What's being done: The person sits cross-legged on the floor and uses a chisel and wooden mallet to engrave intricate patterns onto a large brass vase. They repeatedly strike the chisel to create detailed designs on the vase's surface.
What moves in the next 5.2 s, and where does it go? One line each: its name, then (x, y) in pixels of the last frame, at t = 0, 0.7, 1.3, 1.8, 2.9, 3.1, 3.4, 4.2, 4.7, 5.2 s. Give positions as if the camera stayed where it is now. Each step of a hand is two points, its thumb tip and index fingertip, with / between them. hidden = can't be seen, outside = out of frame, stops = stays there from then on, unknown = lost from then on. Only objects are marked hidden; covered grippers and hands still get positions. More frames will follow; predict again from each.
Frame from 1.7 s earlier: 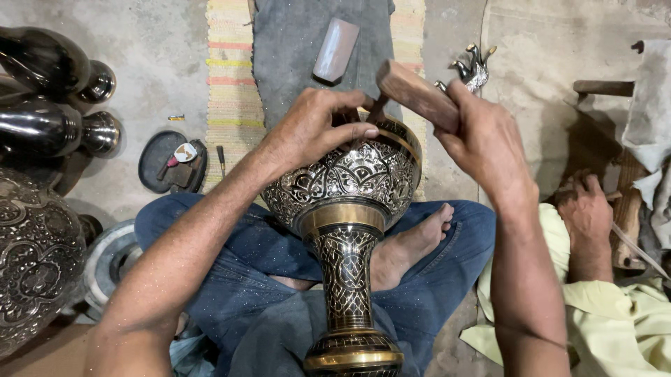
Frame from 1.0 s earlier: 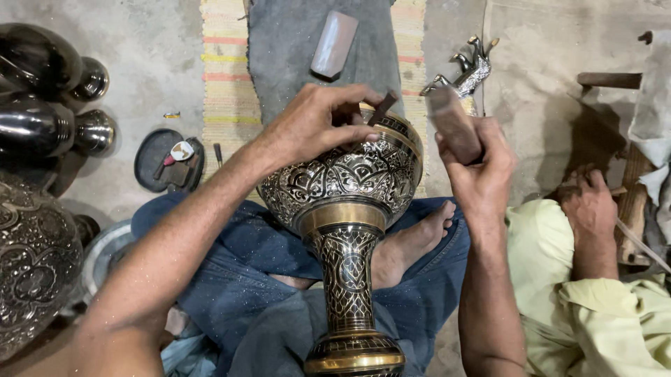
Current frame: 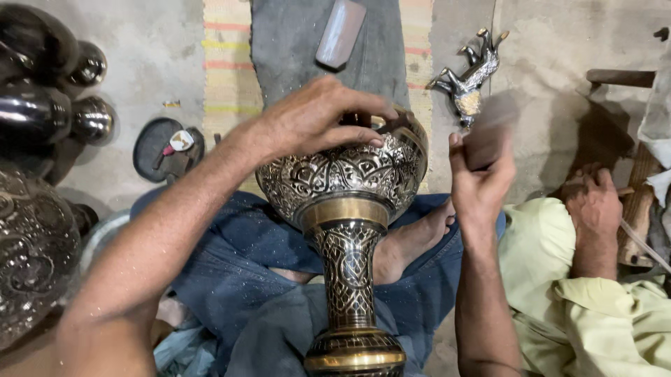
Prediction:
small dark metal chisel: (392, 126) (392, 126) (394, 120) (390, 119) (387, 116) (385, 117) (380, 116) (371, 115) (364, 113) (364, 108)
wooden bar mallet: (486, 136) (485, 129) (483, 126) (451, 125) (473, 111) (474, 113) (443, 116) (430, 104) (430, 99) (453, 66)
left hand: (378, 147)/(395, 121) (379, 144)/(395, 114) (377, 141)/(391, 114) (376, 139)/(388, 111) (371, 140)/(384, 112) (373, 139)/(384, 110) (371, 137)/(380, 109) (366, 139)/(368, 103) (359, 136)/(365, 105) (361, 134)/(362, 103)
right hand: (454, 147)/(471, 145) (455, 139)/(467, 130) (452, 141)/(474, 120) (455, 144)/(474, 124) (450, 136)/(472, 113) (451, 130)/(472, 105) (447, 138)/(466, 111) (438, 124)/(454, 92) (442, 122)/(455, 89) (443, 114)/(452, 85)

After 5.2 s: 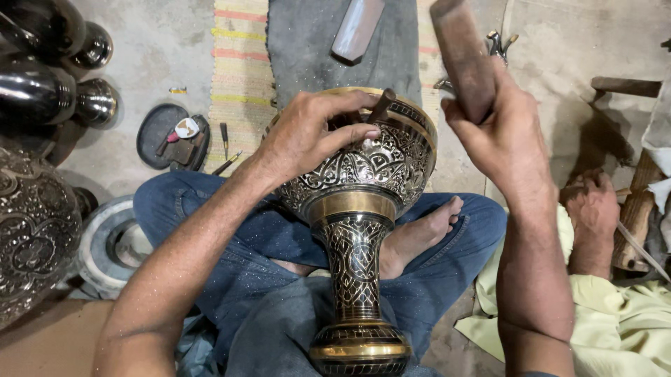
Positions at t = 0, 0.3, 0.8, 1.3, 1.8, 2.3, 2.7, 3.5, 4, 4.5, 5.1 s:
small dark metal chisel: (380, 109) (370, 114) (343, 108) (260, 111) (320, 89) (336, 90) (338, 86) (342, 86) (343, 85) (349, 91) (354, 91)
wooden bar mallet: (469, 71) (433, 99) (450, 97) (449, 136) (456, 85) (409, 2) outside (394, 10) (399, 18) (441, 17) (447, 23)
left hand: (375, 135)/(377, 103) (371, 138)/(371, 105) (354, 126)/(355, 105) (275, 109)/(266, 100) (338, 102)/(330, 86) (353, 100)/(341, 95) (352, 99)/(339, 93) (356, 100)/(346, 93) (358, 101)/(345, 97) (363, 101)/(350, 92) (366, 101)/(351, 88)
right hand: (455, 119)/(466, 91) (454, 116)/(466, 88) (448, 118)/(470, 96) (427, 140)/(431, 145) (434, 111)/(463, 82) (395, 16)/outside (406, 3)/outside (413, 17)/outside (425, 24)/(419, 6) (419, 16)/(426, 1) (432, 23)/(439, 5)

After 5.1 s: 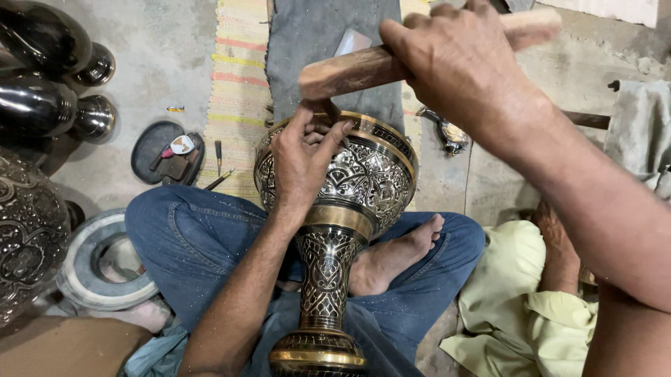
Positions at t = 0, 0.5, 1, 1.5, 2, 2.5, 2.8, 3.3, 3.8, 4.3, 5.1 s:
small dark metal chisel: (333, 113) (334, 112) (337, 118) (332, 114) (337, 110) (338, 113) (341, 111) (343, 112) (348, 118) (357, 113) (354, 125)
wooden bar mallet: (414, 58) (399, 52) (410, 75) (407, 53) (405, 49) (412, 64) (412, 61) (399, 61) (417, 72) (415, 59) (421, 72)
left hand: (344, 123)/(331, 110) (349, 126)/(334, 120) (344, 131)/(333, 110) (343, 126)/(332, 115) (349, 123)/(338, 124) (349, 124)/(336, 124) (353, 126)/(341, 121) (353, 129)/(343, 121) (361, 129)/(349, 120) (363, 134)/(356, 119) (364, 140)/(355, 127)
right hand: (401, 57)/(406, 43) (406, 66)/(413, 46) (410, 74)/(408, 61) (404, 63)/(406, 37) (414, 58)/(416, 40) (407, 65)/(407, 43) (408, 68)/(411, 48) (415, 72)/(413, 58) (415, 76)/(413, 58) (424, 98)/(424, 68) (426, 86)/(431, 60)

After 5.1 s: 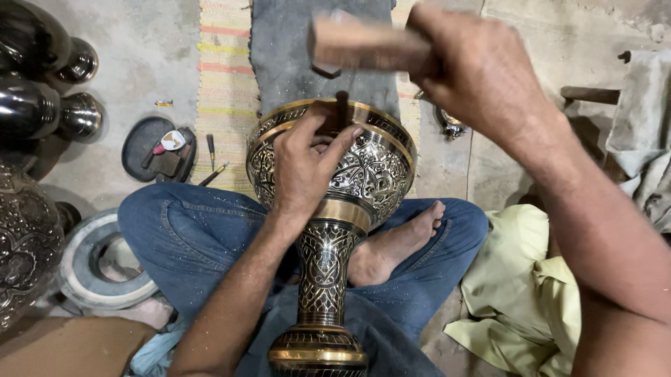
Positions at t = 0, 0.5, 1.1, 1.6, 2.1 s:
small dark metal chisel: (343, 113) hidden hidden (328, 130) hidden
wooden bar mallet: (409, 52) (416, 65) (426, 80) (400, 85) (430, 88)
left hand: (354, 128)/(344, 115) (341, 140)/(329, 135) (342, 142)/(331, 132) (344, 140)/(333, 135) (348, 146)/(334, 130)
right hand: (416, 67)/(419, 38) (401, 67)/(402, 45) (413, 81)/(410, 65) (418, 80)/(418, 70) (417, 86)/(425, 70)

